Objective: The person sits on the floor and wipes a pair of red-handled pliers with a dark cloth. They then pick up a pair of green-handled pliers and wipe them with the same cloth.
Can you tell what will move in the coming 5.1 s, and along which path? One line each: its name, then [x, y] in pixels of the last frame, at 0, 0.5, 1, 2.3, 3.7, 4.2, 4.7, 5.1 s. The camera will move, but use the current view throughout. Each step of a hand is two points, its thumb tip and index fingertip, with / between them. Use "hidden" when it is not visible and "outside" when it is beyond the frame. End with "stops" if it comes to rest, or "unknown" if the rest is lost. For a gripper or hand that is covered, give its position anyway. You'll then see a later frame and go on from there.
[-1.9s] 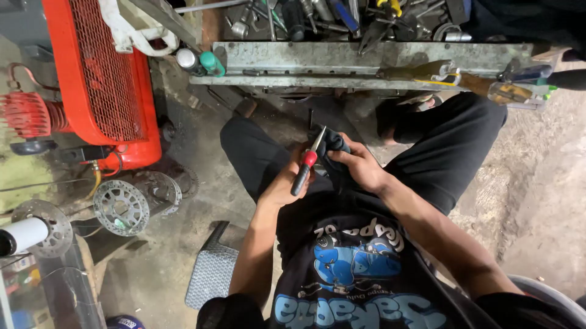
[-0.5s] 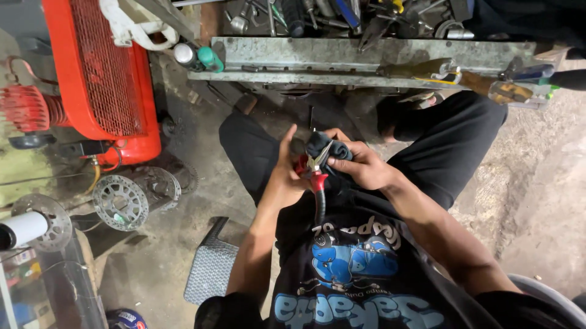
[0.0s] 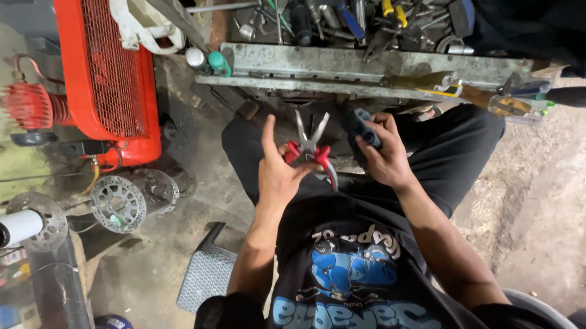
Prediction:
red-handled needle-nose pliers: [309, 152] [318, 171] [325, 177] [302, 159] [307, 159] [308, 154] [304, 158] [309, 166]
dark cloth: [361, 130] [335, 132] [342, 140] [347, 132] [330, 145] [334, 157] [356, 137] [348, 142]
left hand: [320, 164]/[267, 118] [323, 192]/[308, 136] [326, 199]/[314, 138] [309, 172]/[272, 132] [316, 158]/[285, 133] [310, 159]/[288, 129] [312, 166]/[287, 143] [314, 174]/[312, 157]
right hand: [360, 139]/[358, 125] [339, 146]/[335, 135] [347, 153]/[341, 140] [347, 143]/[352, 129] [326, 156]/[323, 141] [330, 150]/[323, 148] [358, 131]/[350, 119] [353, 138]/[341, 126]

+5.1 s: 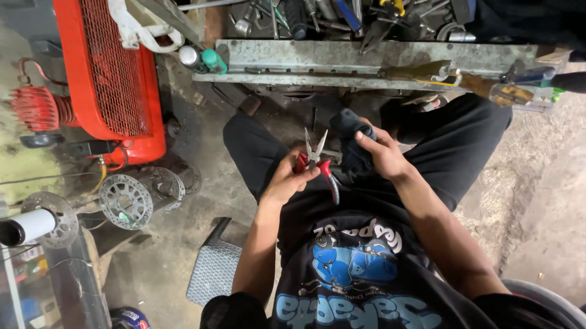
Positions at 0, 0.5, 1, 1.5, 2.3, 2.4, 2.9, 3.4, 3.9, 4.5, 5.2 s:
red-handled needle-nose pliers: [313, 163] [325, 170] [334, 171] [329, 166] [314, 157] [315, 157] [312, 169] [319, 166] [333, 174] [338, 167] [302, 135]
dark cloth: [353, 139] [340, 149] [350, 153] [344, 145] [357, 139] [351, 142] [331, 160] [345, 137] [353, 132] [350, 139] [350, 121]
left hand: [318, 171]/[316, 154] [321, 173]/[322, 152] [339, 181]/[323, 141] [348, 176]/[319, 139] [337, 176]/[314, 141] [336, 171]/[319, 151] [320, 178]/[320, 159] [320, 179]/[328, 168] [327, 179]/[334, 179] [344, 177]/[332, 167] [304, 142]/[294, 147]
right hand: [357, 135]/[346, 122] [343, 156]/[329, 154] [356, 163]/[342, 165] [347, 154]/[339, 147] [363, 140]/[349, 126] [355, 155]/[344, 140] [343, 174]/[327, 162] [352, 149]/[342, 134] [379, 115]/[354, 117] [363, 132]/[350, 125] [373, 118]/[356, 112]

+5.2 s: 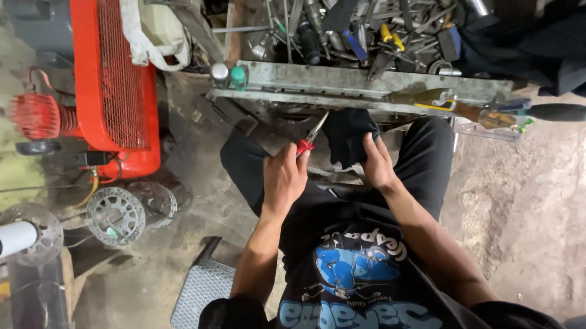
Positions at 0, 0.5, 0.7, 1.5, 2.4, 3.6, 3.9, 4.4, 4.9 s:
red-handled needle-nose pliers: [305, 144] [310, 144] [316, 146] [331, 146] [318, 142] [328, 152] [319, 149] [325, 151] [327, 156]
dark cloth: [347, 135] [332, 142] [330, 147] [331, 173] [337, 136] [343, 149] [342, 154] [335, 173] [335, 171]
left hand: [307, 151]/[297, 156] [306, 152]/[306, 155] [311, 154]/[308, 157] [319, 152]/[318, 149] [322, 147]/[315, 151] [328, 155]/[322, 160] [313, 156]/[312, 161] [318, 157]/[313, 159] [323, 161]/[315, 158]
right hand: [369, 133]/[353, 128] [361, 130]/[328, 127] [336, 141]/[327, 129] [348, 147]/[327, 153] [335, 154]/[334, 146] [344, 156]/[345, 152] [353, 147]/[345, 153] [337, 152]/[329, 159] [335, 148]/[324, 157]

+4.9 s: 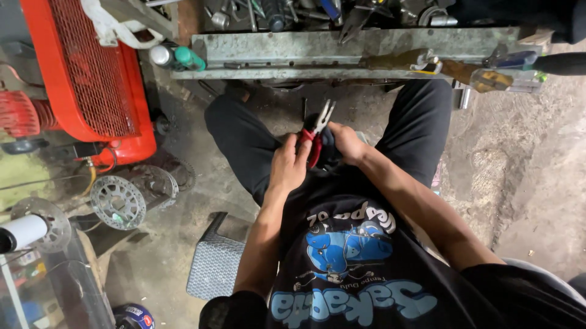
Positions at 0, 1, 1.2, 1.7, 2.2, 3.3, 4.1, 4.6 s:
red-handled needle-nose pliers: [313, 135] [309, 121] [313, 121] [297, 114] [296, 119] [294, 127] [303, 136] [292, 130]
dark cloth: [327, 148] [327, 146] [327, 146] [319, 140] [325, 141] [319, 125] [327, 120] [314, 124]
left hand: [308, 141]/[301, 139] [302, 131]/[298, 130] [304, 131]/[299, 130] [293, 123]/[290, 124] [295, 138]/[284, 131] [303, 141]/[297, 134] [302, 141]/[306, 130] [290, 137]/[296, 140]
right hand: [325, 123]/[314, 134] [330, 128]/[315, 135] [336, 125]/[317, 132] [330, 130]/[316, 133] [340, 121]/[320, 134] [305, 139]/[329, 141] [318, 139]/[313, 126] [311, 137]/[320, 129]

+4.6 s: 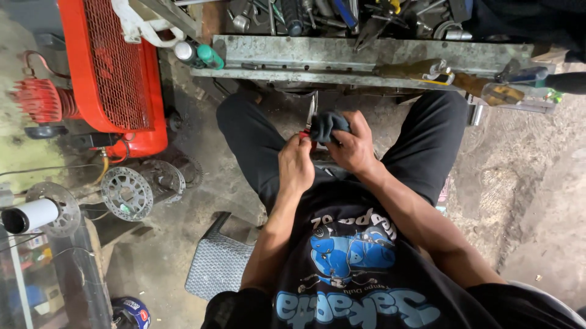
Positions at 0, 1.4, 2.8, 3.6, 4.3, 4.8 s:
red-handled needle-nose pliers: [307, 133] [318, 132] [296, 135] [320, 124] [318, 124] [319, 135]
dark cloth: [329, 128] [334, 160] [341, 129] [329, 130] [329, 131] [330, 141]
left hand: [305, 139]/[310, 142] [305, 133]/[310, 139] [298, 131]/[306, 122] [317, 133]/[316, 130] [314, 127]/[308, 127] [322, 143]/[313, 122]
right hand: [325, 140]/[334, 133] [347, 126]/[324, 141] [363, 102]/[353, 123] [326, 127]/[315, 132] [316, 143]/[320, 126] [317, 152]/[317, 140]

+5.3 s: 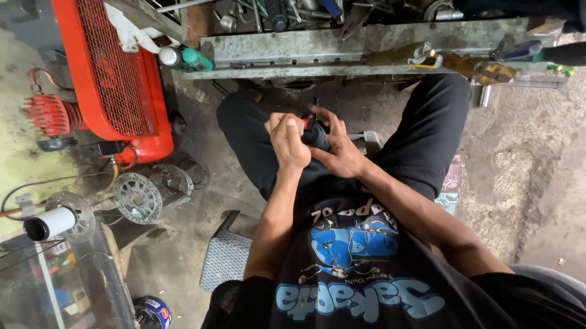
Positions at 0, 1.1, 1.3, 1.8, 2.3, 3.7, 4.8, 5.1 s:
red-handled needle-nose pliers: [303, 126] [297, 134] [311, 124] [328, 120] [325, 124] [289, 113] [305, 133] [303, 133]
dark cloth: [316, 134] [315, 137] [321, 143] [339, 147] [339, 139] [341, 107] [315, 117] [316, 121]
left hand: [294, 120]/[302, 133] [260, 114]/[269, 127] [278, 116]/[296, 110] [309, 128]/[312, 126] [310, 131]/[312, 126] [282, 125]/[274, 123] [309, 146]/[300, 142] [305, 143]/[299, 143]
right hand: [310, 153]/[305, 137] [305, 153]/[305, 139] [322, 138]/[315, 137] [353, 103]/[311, 109] [352, 114]/[331, 113] [341, 123]/[346, 107] [312, 129]/[313, 122] [323, 126]/[326, 129]

